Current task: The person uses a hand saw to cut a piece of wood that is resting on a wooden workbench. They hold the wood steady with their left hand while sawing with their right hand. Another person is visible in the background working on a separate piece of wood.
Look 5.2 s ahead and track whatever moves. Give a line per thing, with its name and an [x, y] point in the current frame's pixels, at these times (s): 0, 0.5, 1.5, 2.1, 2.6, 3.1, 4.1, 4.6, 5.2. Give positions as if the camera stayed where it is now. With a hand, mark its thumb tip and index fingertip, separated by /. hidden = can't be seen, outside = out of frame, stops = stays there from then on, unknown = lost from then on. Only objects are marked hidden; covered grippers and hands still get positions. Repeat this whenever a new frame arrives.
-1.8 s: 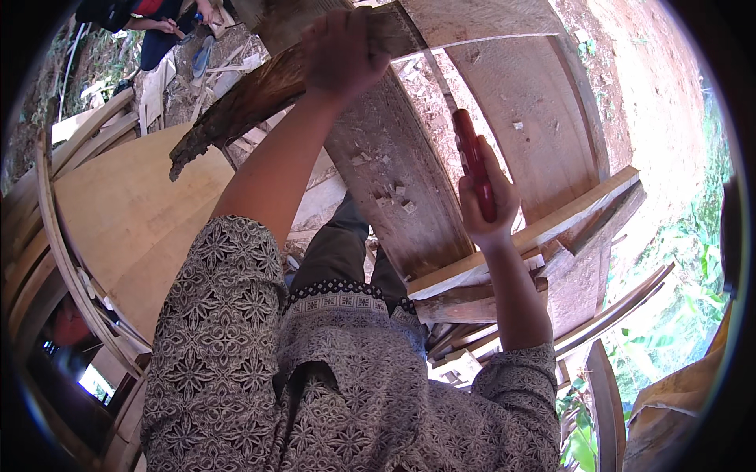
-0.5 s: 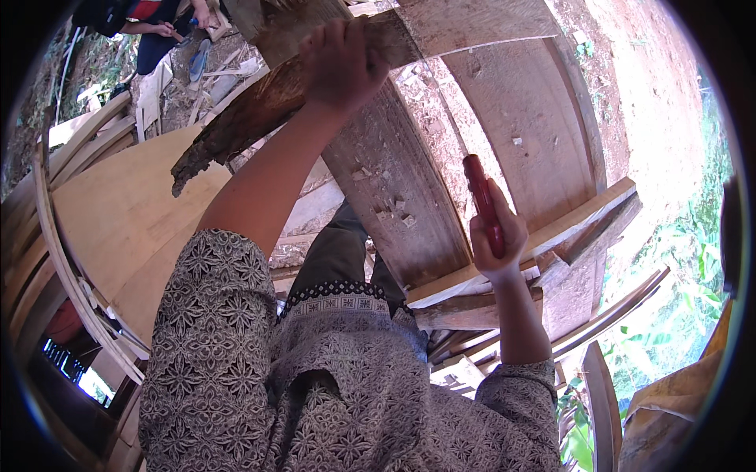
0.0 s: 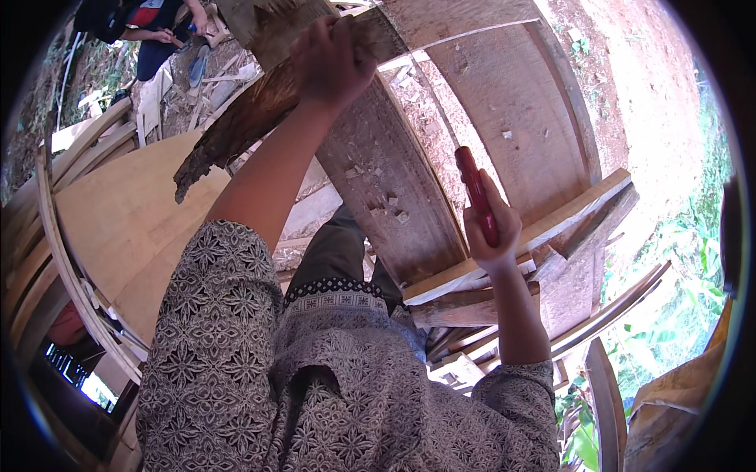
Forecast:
hand saw with red handle: [454, 132] [424, 63] outside [398, 29] outside outside [397, 13] outside hidden
wooden plank with rough bark end: [352, 45] [352, 45] [365, 52] [364, 48] [356, 53] [359, 52] [350, 59] [321, 86] [317, 161]
left hand: [362, 49]/[349, 23] [363, 47]/[349, 26] [375, 56]/[361, 22] [375, 60]/[355, 21] [372, 57]/[356, 19] [375, 58]/[358, 25] [282, 111]/[259, 63] [254, 151]/[236, 134] [225, 201]/[208, 186]
right hand: [475, 209]/[480, 164] [458, 147]/[461, 98] outside [414, 105]/[432, 64] outside [358, 20]/outside [422, 71]/[431, 42] outside unknown

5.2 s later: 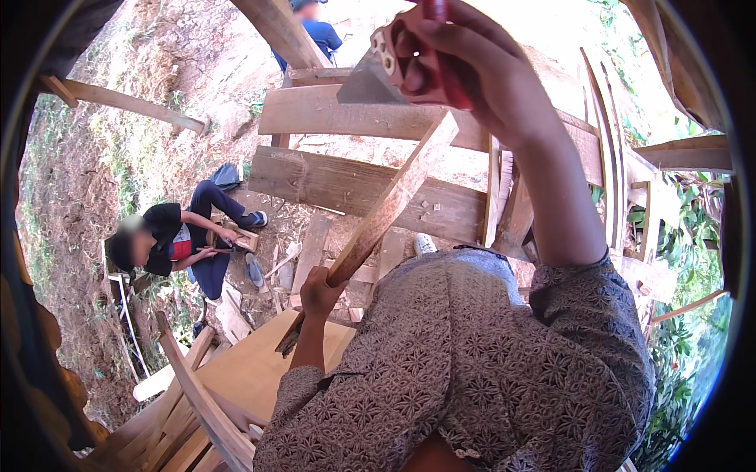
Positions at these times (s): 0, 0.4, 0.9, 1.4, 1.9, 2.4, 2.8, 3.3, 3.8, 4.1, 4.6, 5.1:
hand saw with red handle: [378, 77] [577, 113] [587, 131] [571, 105] [643, 133] [628, 152] [597, 128] [596, 127] [552, 137] [517, 145] [426, 126] [367, 128]
wooden plank with rough bark end: [376, 222] [358, 174] [282, 212] [292, 157] [355, 145] [381, 152] [383, 155] [376, 135] [374, 121] stops
left hand: [343, 283]/[327, 280] [352, 245]/[340, 234] [296, 255]/[294, 254] [276, 153]/[291, 161] [383, 124]/[395, 135] [340, 201]/[309, 174] [325, 219]/[310, 189] [368, 201]/[337, 182] [377, 178]/[344, 165] [372, 161]/[345, 162] [344, 163]/[341, 173] [342, 164]/[342, 174]
right hand: [427, 17]/[393, 4] [665, 136]/[645, 86] [662, 142]/[654, 114] [654, 109]/[644, 83] [704, 178]/[700, 158] [687, 194]/[687, 170] [679, 162]/[675, 140] [671, 160]/[668, 139] [632, 175]/[627, 152] [583, 164]/[580, 129] [494, 130]/[478, 105] [413, 132]/[400, 114]

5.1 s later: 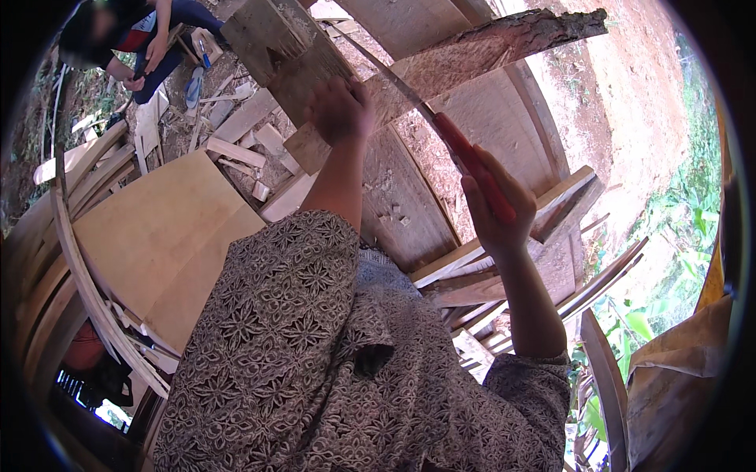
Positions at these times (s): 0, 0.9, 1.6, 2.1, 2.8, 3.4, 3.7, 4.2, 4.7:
hand saw with red handle: [423, 109] [430, 132] [389, 78] [452, 173] [361, 62] [377, 78] [442, 156] [367, 78] [387, 82]
left hand: [352, 82]/[342, 90] [350, 77]/[337, 83] [356, 81]/[346, 84] [346, 79]/[337, 83] [351, 81]/[341, 85] [355, 84]/[344, 88] [352, 82]/[342, 86] [361, 118]/[354, 98] [359, 114]/[366, 83]
right hand: [466, 178]/[479, 145] [467, 199]/[480, 169] [418, 119]/[424, 91] [485, 262]/[495, 230] [383, 106]/[394, 76] [407, 132]/[414, 100] [488, 245]/[492, 198] [408, 129]/[412, 91] [424, 145]/[430, 114]

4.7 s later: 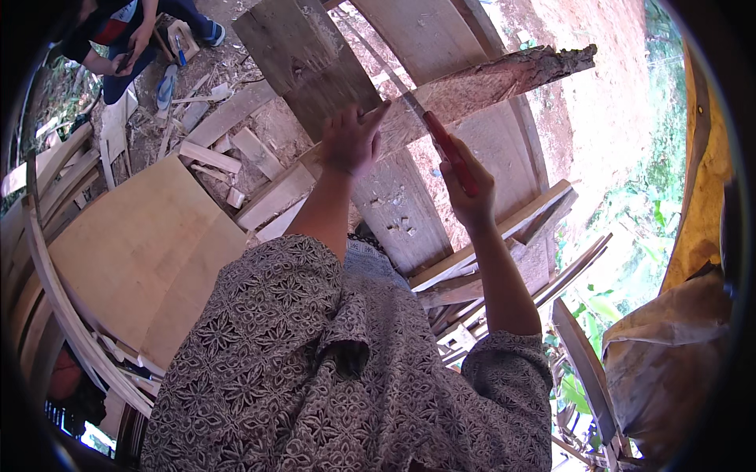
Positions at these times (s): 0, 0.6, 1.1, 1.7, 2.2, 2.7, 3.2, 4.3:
hand saw with red handle: [417, 107] [402, 83] [400, 82] [416, 104] [463, 160] [477, 194] [422, 119] [464, 193]
right hand: [448, 169]/[454, 142] [428, 125]/[433, 105] [421, 134]/[431, 107] [456, 134]/[460, 105] [503, 224]/[510, 192] [507, 261]/[515, 227] [433, 170]/[445, 147] [477, 254]/[494, 226]

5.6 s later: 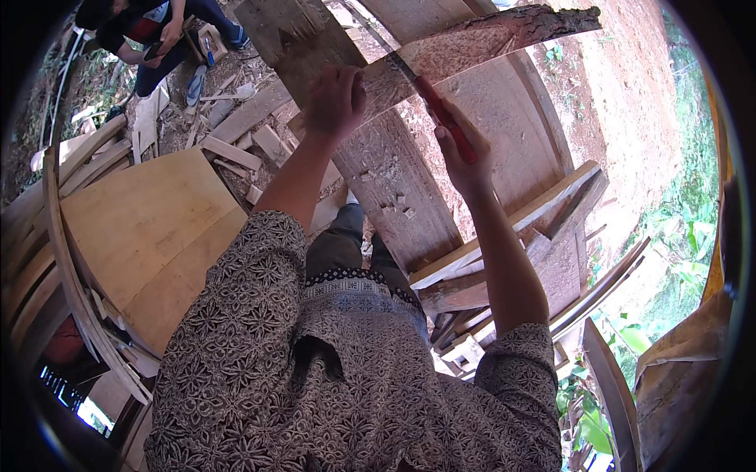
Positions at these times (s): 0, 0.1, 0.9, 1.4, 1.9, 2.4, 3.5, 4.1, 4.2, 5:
hand saw with red handle: [410, 74] [414, 83] [475, 162] [377, 35] [391, 55] [416, 79] [368, 34] [414, 64] [418, 70] [406, 56]
wooden plank with rough bark end: [439, 53] [440, 54] [434, 58] [436, 52] [441, 52] [454, 74] [462, 72] stops
left hand: [359, 83]/[356, 72] [359, 83]/[356, 72] [361, 82]/[357, 70] [368, 83]/[363, 71] [361, 84]/[356, 73] [368, 90]/[368, 81] [376, 93]/[371, 77] [375, 97]/[370, 83] [376, 96]/[370, 84] [379, 106]/[374, 93]
right hand: [435, 130]/[444, 101] [433, 140]/[445, 111] [514, 240]/[516, 200] [401, 39]/[404, 33] [425, 106]/[433, 79] [431, 136]/[444, 109] [372, 23]/[383, 19] [451, 115]/[465, 93] [453, 130]/[470, 104] [424, 97]/[435, 78]

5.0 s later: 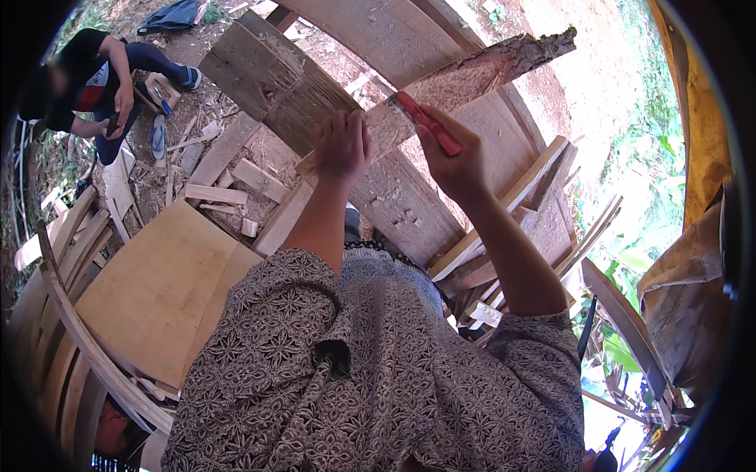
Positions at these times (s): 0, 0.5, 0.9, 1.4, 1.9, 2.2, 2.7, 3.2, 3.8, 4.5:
hand saw with red handle: [396, 98] [394, 101] [391, 99] [371, 90] [360, 101] [343, 89] [330, 72] [395, 129] [425, 167] [377, 113]
wooden plank with rough bark end: [435, 91] [430, 91] [431, 89] [428, 88] [415, 89] [414, 90] [421, 85] [410, 92] [404, 94] [415, 89]
left hand: [368, 136]/[360, 125] [383, 147]/[363, 108] [381, 145]/[362, 107] [373, 147]/[354, 107] [367, 153]/[342, 111] [367, 152]/[342, 110] [368, 153]/[345, 114] [367, 152]/[339, 111] stops
right hand: [420, 136]/[425, 114] [419, 140]/[424, 114] [411, 136]/[411, 106] [387, 111]/[383, 88] [392, 145]/[397, 113] [356, 91]/[363, 68] [351, 72]/[353, 59] [442, 179]/[450, 152] [492, 242]/[486, 203] [406, 159]/[410, 137]

